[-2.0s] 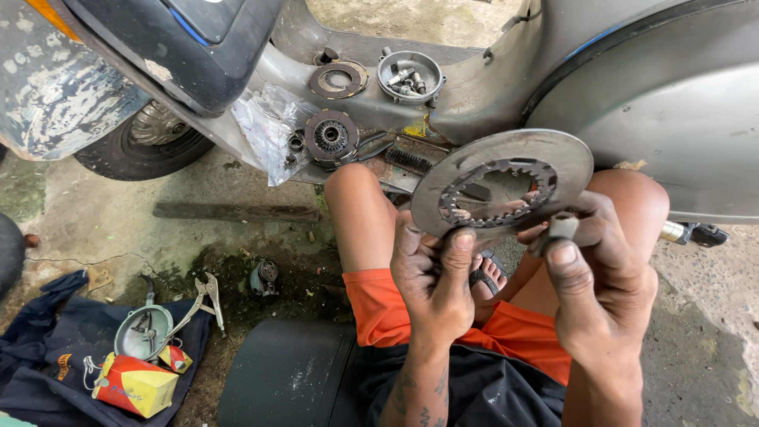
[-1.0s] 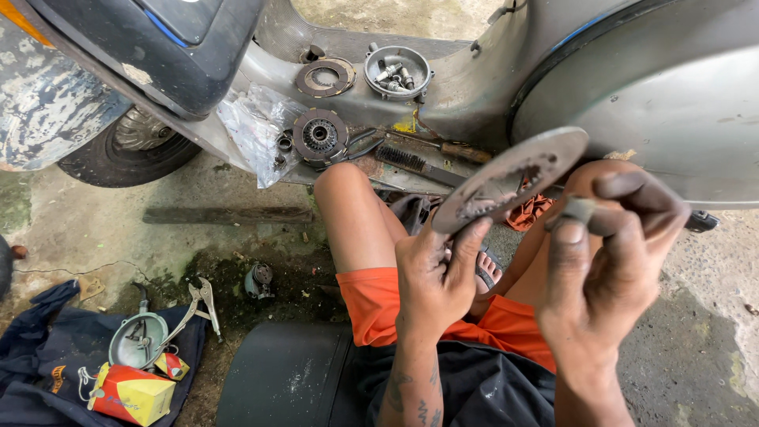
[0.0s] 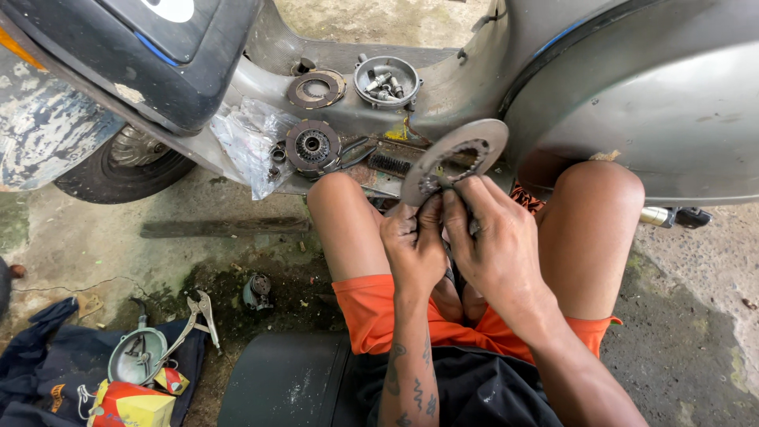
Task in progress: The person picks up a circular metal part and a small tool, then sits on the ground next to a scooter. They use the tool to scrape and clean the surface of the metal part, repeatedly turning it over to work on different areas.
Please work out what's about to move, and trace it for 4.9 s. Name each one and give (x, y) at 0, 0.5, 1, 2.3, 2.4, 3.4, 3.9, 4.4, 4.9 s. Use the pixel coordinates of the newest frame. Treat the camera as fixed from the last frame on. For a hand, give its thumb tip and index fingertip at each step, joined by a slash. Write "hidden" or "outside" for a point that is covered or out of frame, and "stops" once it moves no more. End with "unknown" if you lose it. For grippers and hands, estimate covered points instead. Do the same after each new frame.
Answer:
toothed metal clutch plate: (454, 164) (446, 157) (475, 191) (492, 209) (500, 211) (483, 184) (486, 199) (477, 191) (478, 198)
small folded sandpaper piece: (447, 181) (504, 192) (529, 163) (469, 210) (474, 211) (479, 200) (471, 205) (474, 212) (463, 212)
left hand: (434, 194)/(447, 196) (424, 197)/(435, 217) (443, 208)/(454, 191) (435, 229)/(444, 220) (441, 232)/(448, 223) (457, 221)/(454, 212) (444, 217)/(450, 213) stops
right hand: (452, 196)/(454, 208) (513, 201)/(496, 215) (534, 174)/(522, 197) (481, 225)/(482, 247) (484, 228)/(481, 239) (485, 209)/(484, 229) (478, 215)/(472, 228) (482, 224)/(479, 243) (469, 218)/(467, 238)

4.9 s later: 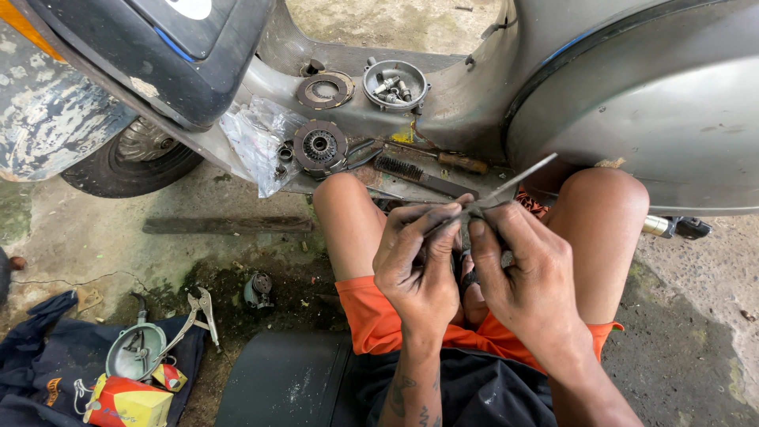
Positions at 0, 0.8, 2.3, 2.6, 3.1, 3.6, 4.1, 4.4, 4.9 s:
toothed metal clutch plate: (492, 195) (486, 195) (496, 199) (467, 195) (481, 191) (497, 210) (487, 201) (448, 171) (477, 196)
small folded sandpaper piece: (474, 210) (470, 217) (474, 218) (498, 237) (470, 220) (464, 217) (456, 212) (473, 218) (454, 220)
left hand: (456, 216)/(458, 211) (448, 223)/(449, 211) (451, 221)/(454, 210) (434, 221)/(438, 214) (436, 231)/(444, 211) (439, 232)/(447, 221) (437, 227)/(440, 216) (424, 222)/(423, 201) (428, 225)/(427, 218)
right hand: (481, 216)/(478, 235) (479, 232)/(480, 244) (482, 236)/(480, 247) (503, 250)/(502, 262) (478, 235)/(478, 248) (471, 234)/(485, 269) (465, 227)/(469, 252) (482, 233)/(481, 250) (464, 232)/(464, 250)

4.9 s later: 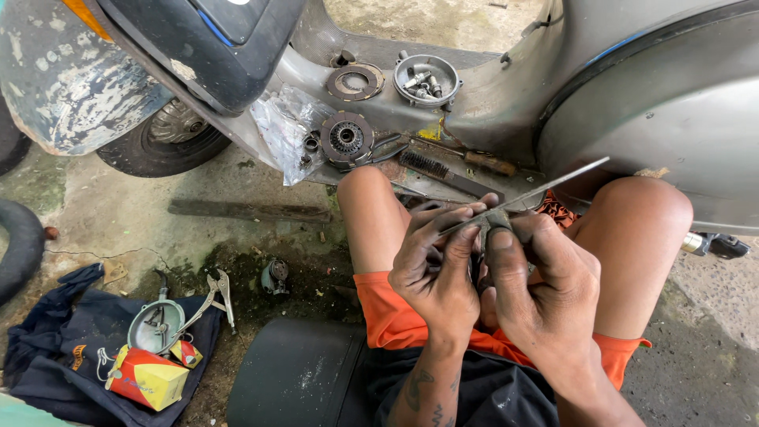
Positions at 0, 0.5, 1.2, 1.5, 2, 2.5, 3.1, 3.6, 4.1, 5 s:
toothed metal clutch plate: (524, 196) (529, 213) (518, 169) (514, 181) (530, 199) (552, 201) (535, 197) (522, 185) (527, 191) (538, 201)
small folded sandpaper piece: (496, 219) (490, 218) (544, 196) (549, 189) (511, 224) (514, 205) (504, 205) (562, 208) (572, 204) (510, 213)
left hand: (469, 223)/(468, 215) (466, 226)/(468, 222) (483, 219)/(472, 212) (484, 223)/(483, 217) (484, 221)/(486, 208) (491, 222)/(497, 210) (487, 221)/(489, 208) (495, 227)/(482, 251) (487, 221)/(489, 207) (481, 223)/(490, 212)
right hand: (506, 232)/(503, 251) (500, 239)/(508, 278) (549, 210)/(536, 233) (552, 199)/(552, 221) (519, 229)/(513, 238) (529, 221)/(535, 261) (514, 218)/(530, 261) (560, 222)/(552, 245) (572, 215)/(570, 208) (520, 227)/(520, 249)

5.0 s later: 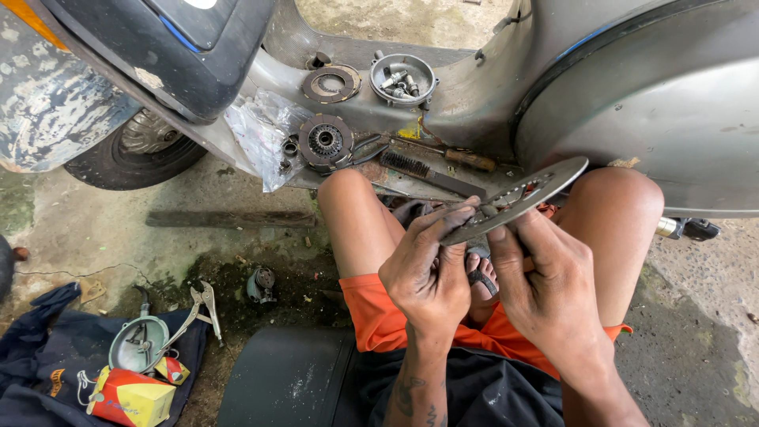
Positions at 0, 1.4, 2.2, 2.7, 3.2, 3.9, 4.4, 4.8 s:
toothed metal clutch plate: (514, 200) (526, 195) (509, 182) (494, 171) (494, 191) (513, 199) (515, 211) (509, 202)
small folded sandpaper piece: (487, 212) (491, 199) (479, 190) (533, 194) (551, 193) (485, 210) (485, 215) (480, 205)
left hand: (458, 225)/(467, 213) (458, 216)/(472, 204) (453, 204)/(460, 206) (462, 212)/(461, 214) (466, 221)/(468, 188) (467, 214)/(475, 213) (451, 228)/(473, 217) (458, 221)/(468, 213)
right hand: (498, 227)/(500, 248) (504, 216)/(508, 241) (490, 206)/(477, 235) (532, 206)/(525, 231) (551, 207)/(544, 218) (497, 226)/(488, 246) (496, 232)/(514, 268) (491, 220)/(510, 255)

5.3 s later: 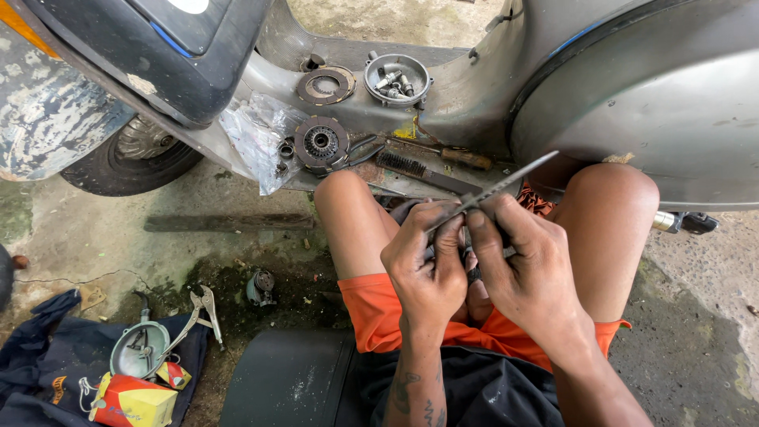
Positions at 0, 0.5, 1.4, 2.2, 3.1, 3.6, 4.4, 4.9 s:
toothed metal clutch plate: (492, 191) (471, 174) (465, 174) (477, 182) (480, 180) (481, 181) stops
small folded sandpaper piece: (470, 203) (532, 162) (504, 198) (479, 202) (473, 195) (473, 193) (472, 205) (474, 203)
left hand: (450, 216)/(460, 214) (457, 213)/(458, 200) (437, 210)/(445, 194) (446, 221)/(447, 209) (447, 205)/(447, 206) (449, 205)/(451, 207) stops
right hand: (477, 217)/(485, 239) (529, 175)/(515, 193) (512, 216)/(517, 205) (490, 218)/(498, 207) (476, 204)/(479, 194) (475, 202)/(478, 192) (479, 222)/(485, 206) (477, 216)/(483, 204)

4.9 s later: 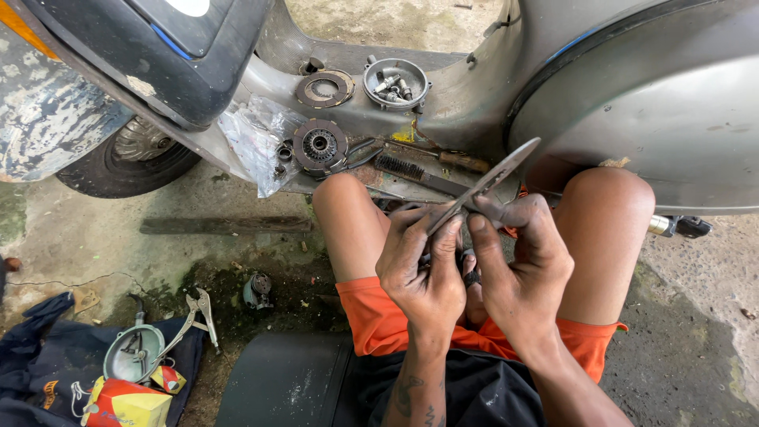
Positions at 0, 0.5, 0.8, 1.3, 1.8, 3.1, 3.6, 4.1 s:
toothed metal clutch plate: (483, 186) (464, 176) (464, 185) (478, 180) (484, 184) (470, 181) (480, 182) (494, 190)
small folded sandpaper piece: (472, 205) (473, 219) (521, 213) (507, 187) (489, 206) (503, 208) (511, 190) (480, 201)
left hand: (451, 212)/(454, 211) (439, 211)/(434, 201) (437, 219)/(433, 203) (463, 222)/(464, 208) (456, 222)/(457, 209) (446, 218)/(439, 204) (451, 219)/(448, 211) (455, 221)/(458, 207)
right hand: (475, 218)/(481, 206) (482, 233)/(479, 220) (537, 221)/(536, 213) (520, 181)/(522, 184) (499, 217)/(508, 205) (516, 216)/(520, 209) (522, 198)/(529, 192) (491, 212)/(495, 210)

